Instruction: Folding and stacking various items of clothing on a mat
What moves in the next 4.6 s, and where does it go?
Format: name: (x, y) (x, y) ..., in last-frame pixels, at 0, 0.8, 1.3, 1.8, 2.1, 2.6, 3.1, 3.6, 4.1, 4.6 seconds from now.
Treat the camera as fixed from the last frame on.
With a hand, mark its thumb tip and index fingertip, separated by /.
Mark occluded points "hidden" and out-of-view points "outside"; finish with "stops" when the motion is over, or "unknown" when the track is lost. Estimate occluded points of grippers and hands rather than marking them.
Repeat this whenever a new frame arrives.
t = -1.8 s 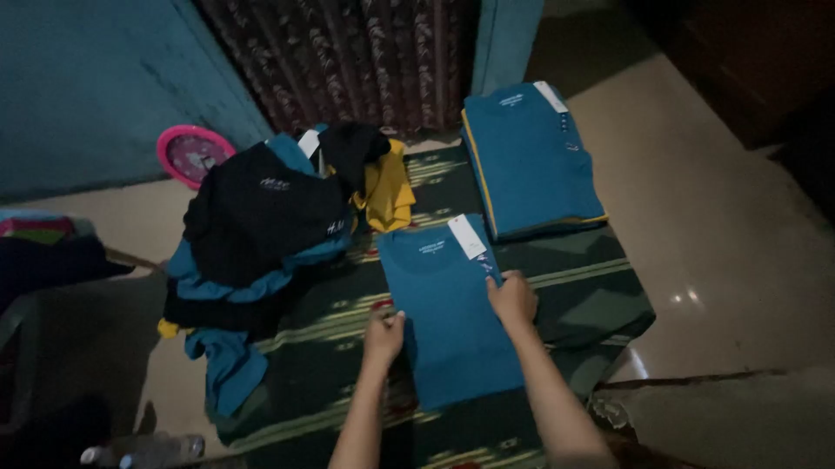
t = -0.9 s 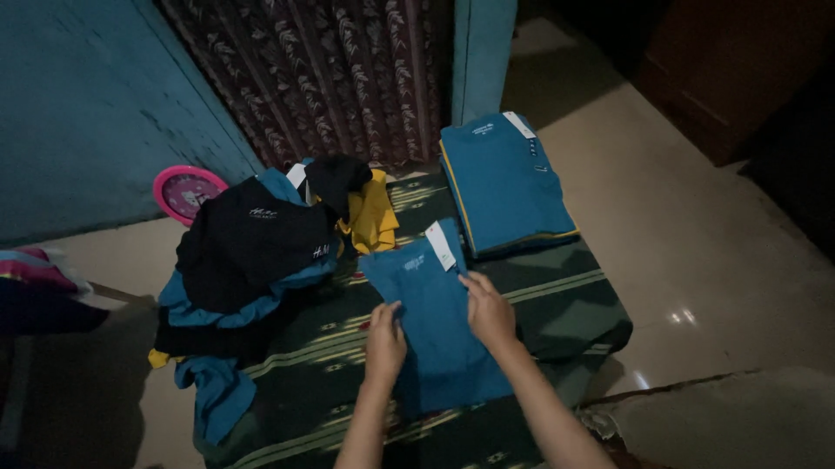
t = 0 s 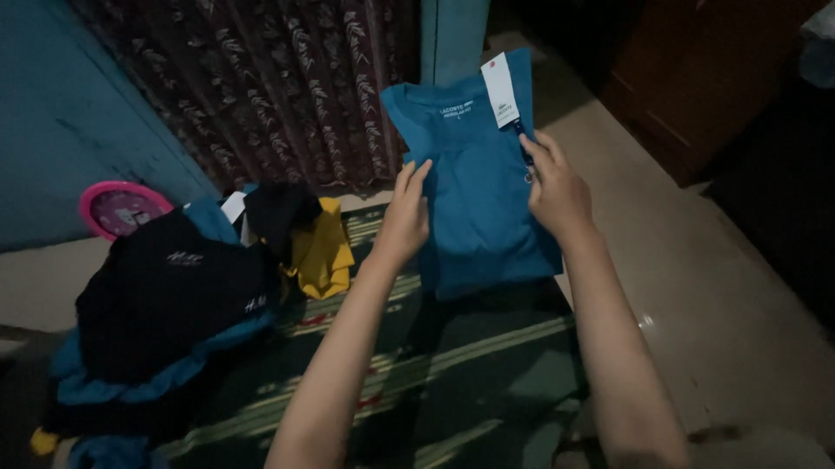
folded teal T-shirt: (478, 182) (472, 207) (472, 210) (471, 211) (469, 204) (478, 219) stops
black T-shirt: (172, 294) (172, 294) (172, 294) (172, 294) (172, 294) (172, 294) (172, 294) (172, 294) (172, 294) (192, 292)
left hand: (421, 201)/(429, 158) (438, 222)/(415, 217) (435, 241)/(419, 229) (435, 253)/(418, 238) (466, 222)/(441, 210) (451, 296)/(433, 276) (428, 403)/(416, 368) outside/(385, 449) (212, 375)/(200, 355) (160, 256)/(143, 234)
right hand: (535, 169)/(519, 135) (514, 203)/(538, 195) (525, 218)/(540, 211) (543, 223)/(546, 218) (494, 205)/(503, 185) (519, 283)/(530, 262) (498, 335)/(518, 309) (446, 382)/(469, 355) (403, 383)/(421, 353) (417, 387)/(423, 361)

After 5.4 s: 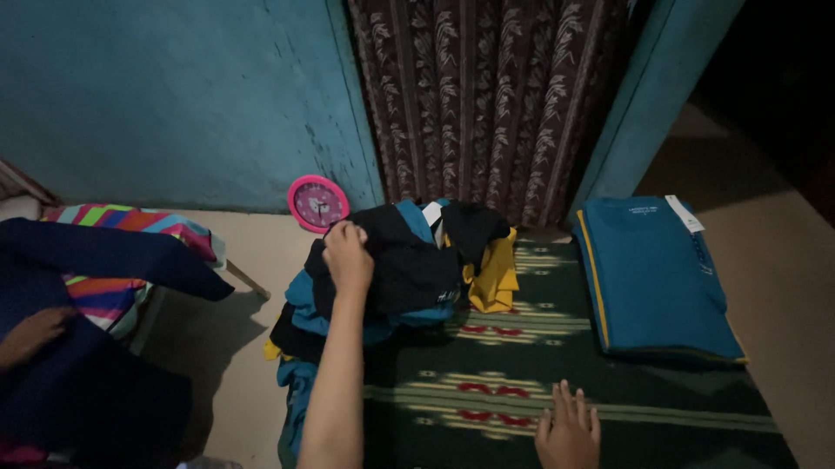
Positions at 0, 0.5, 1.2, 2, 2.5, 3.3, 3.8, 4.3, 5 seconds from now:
black T-shirt: (389, 263) (376, 276) (392, 348) (491, 405) (473, 359) outside outside outside outside
left hand: (358, 240)/(356, 230) (375, 337)/(377, 300) outside/(452, 467) outside (414, 388)/(414, 366) outside outside outside/(368, 443) (355, 385)/(349, 382)
right hand: (548, 417)/(557, 394) (550, 414)/(562, 391) (547, 411)/(556, 389) outside outside outside outside (635, 449)/(652, 430) (744, 400)/(748, 389)

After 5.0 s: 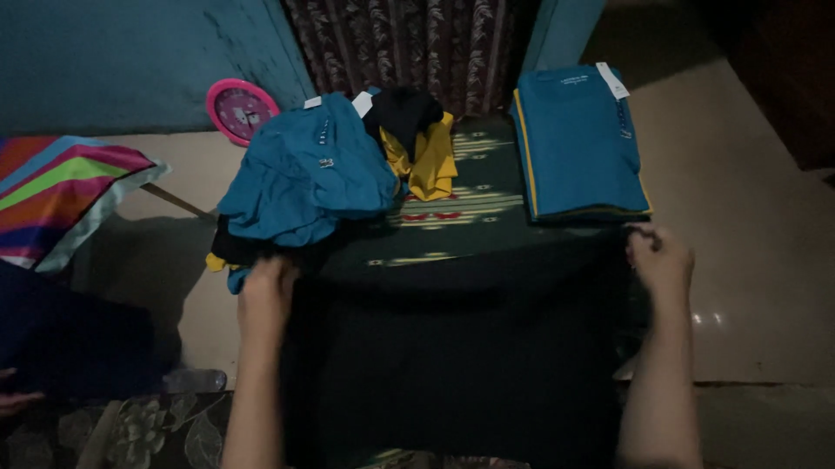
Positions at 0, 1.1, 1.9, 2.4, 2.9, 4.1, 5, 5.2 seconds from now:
black T-shirt: (454, 352) (450, 339) (470, 362) (467, 371) (452, 360) (453, 349) (483, 345) (484, 345)
left hand: (293, 276)/(286, 273) (288, 405)/(283, 410) (248, 431)/(268, 411) (349, 333)/(322, 308) (280, 282)/(277, 279) (539, 289)/(516, 265) (383, 295)/(361, 271) (358, 293)/(331, 271)
right hand: (634, 242)/(639, 233) (605, 364)/(609, 377) (688, 426)/(707, 434) (604, 314)/(625, 310) (594, 247)/(600, 239) (622, 260)/(628, 258) (626, 264)/(639, 264) (627, 261)/(640, 262)

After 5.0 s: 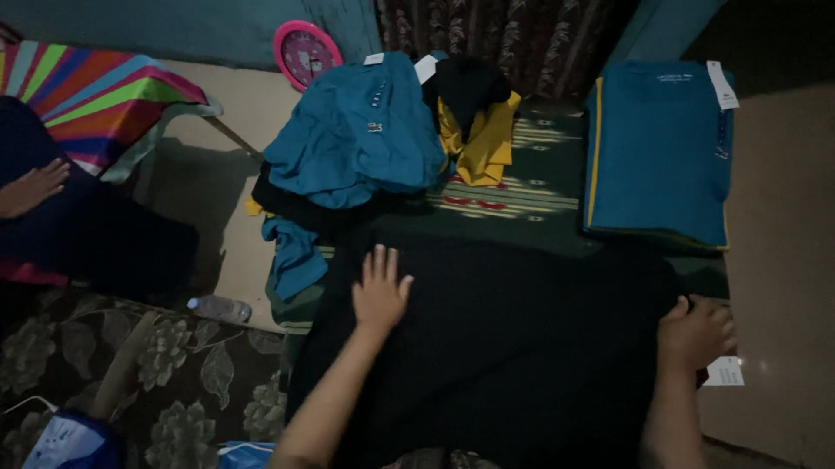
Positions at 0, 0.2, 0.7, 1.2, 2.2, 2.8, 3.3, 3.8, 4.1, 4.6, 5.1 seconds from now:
black T-shirt: (502, 349) (503, 349) (501, 348) (496, 351) (490, 344) (490, 344) (490, 344) (488, 331) (484, 339) (492, 347) (499, 350)
left hand: (409, 277)/(392, 249) (385, 271)/(363, 243) (376, 236)/(377, 213) (351, 216)/(354, 223) (405, 248)/(380, 224) (421, 259)/(394, 238) (575, 303)/(567, 270) (572, 298)/(562, 264) (570, 295)/(563, 263) (513, 283)/(512, 252) (412, 249)/(404, 226)
right hand: (683, 301)/(699, 303) (686, 298)/(702, 302) (688, 298)/(699, 302) (694, 292)/(707, 299) (482, 263)/(499, 234) (533, 307)/(545, 278) (634, 297)/(658, 281) (694, 320)/(717, 327) (701, 340)/(713, 364) (705, 345)/(730, 357) (641, 291)/(660, 275)

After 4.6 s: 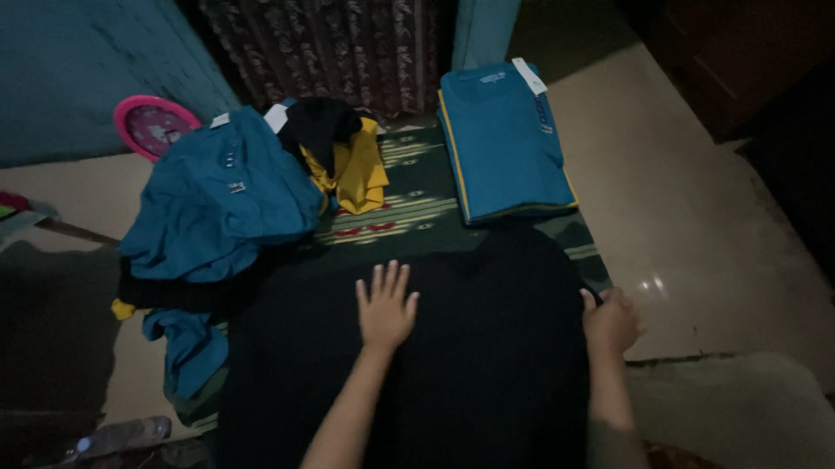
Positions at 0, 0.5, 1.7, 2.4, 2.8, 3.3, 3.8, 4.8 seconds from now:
black T-shirt: (417, 362) (422, 364) (408, 403) (422, 404) (422, 404) (431, 391) (427, 359) (429, 348)
left hand: (414, 295)/(404, 267) (308, 296)/(294, 275) (207, 447)/(217, 403) (206, 367)/(233, 368) (212, 374)/(209, 367) (138, 391)/(128, 386) (237, 304)/(238, 292) (291, 341)/(285, 311)
right hand: (585, 293)/(606, 296) (522, 266)/(534, 246) (577, 366)/(589, 365) (580, 292)/(589, 306) (610, 307)/(614, 308) (706, 275)/(723, 276) (598, 243)/(608, 232) (571, 305)/(584, 317)

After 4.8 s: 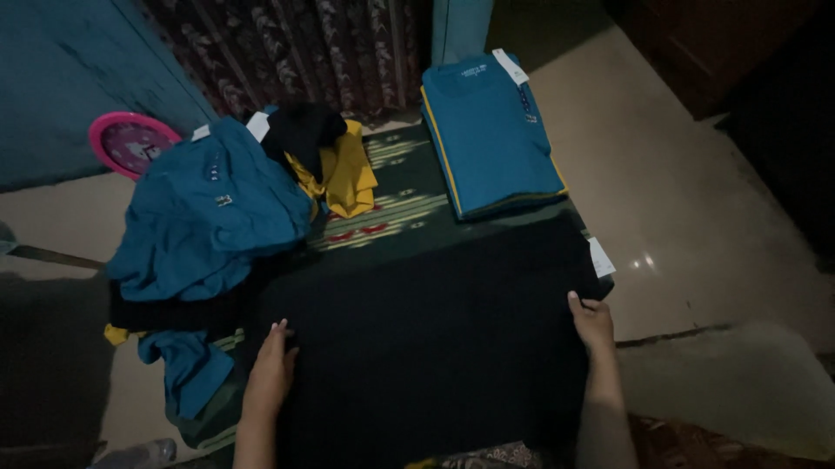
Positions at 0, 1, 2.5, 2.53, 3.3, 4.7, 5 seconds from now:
left hand: (293, 354)/(285, 324) (266, 356)/(264, 329) (389, 301)/(381, 272) (394, 298)/(384, 271) (302, 314)/(277, 297) stops
right hand: (571, 295)/(584, 306) (585, 314)/(584, 321) (415, 287)/(409, 261) (409, 289)/(401, 263) (397, 282)/(410, 254) (452, 250)/(485, 231) (383, 282)/(403, 252)

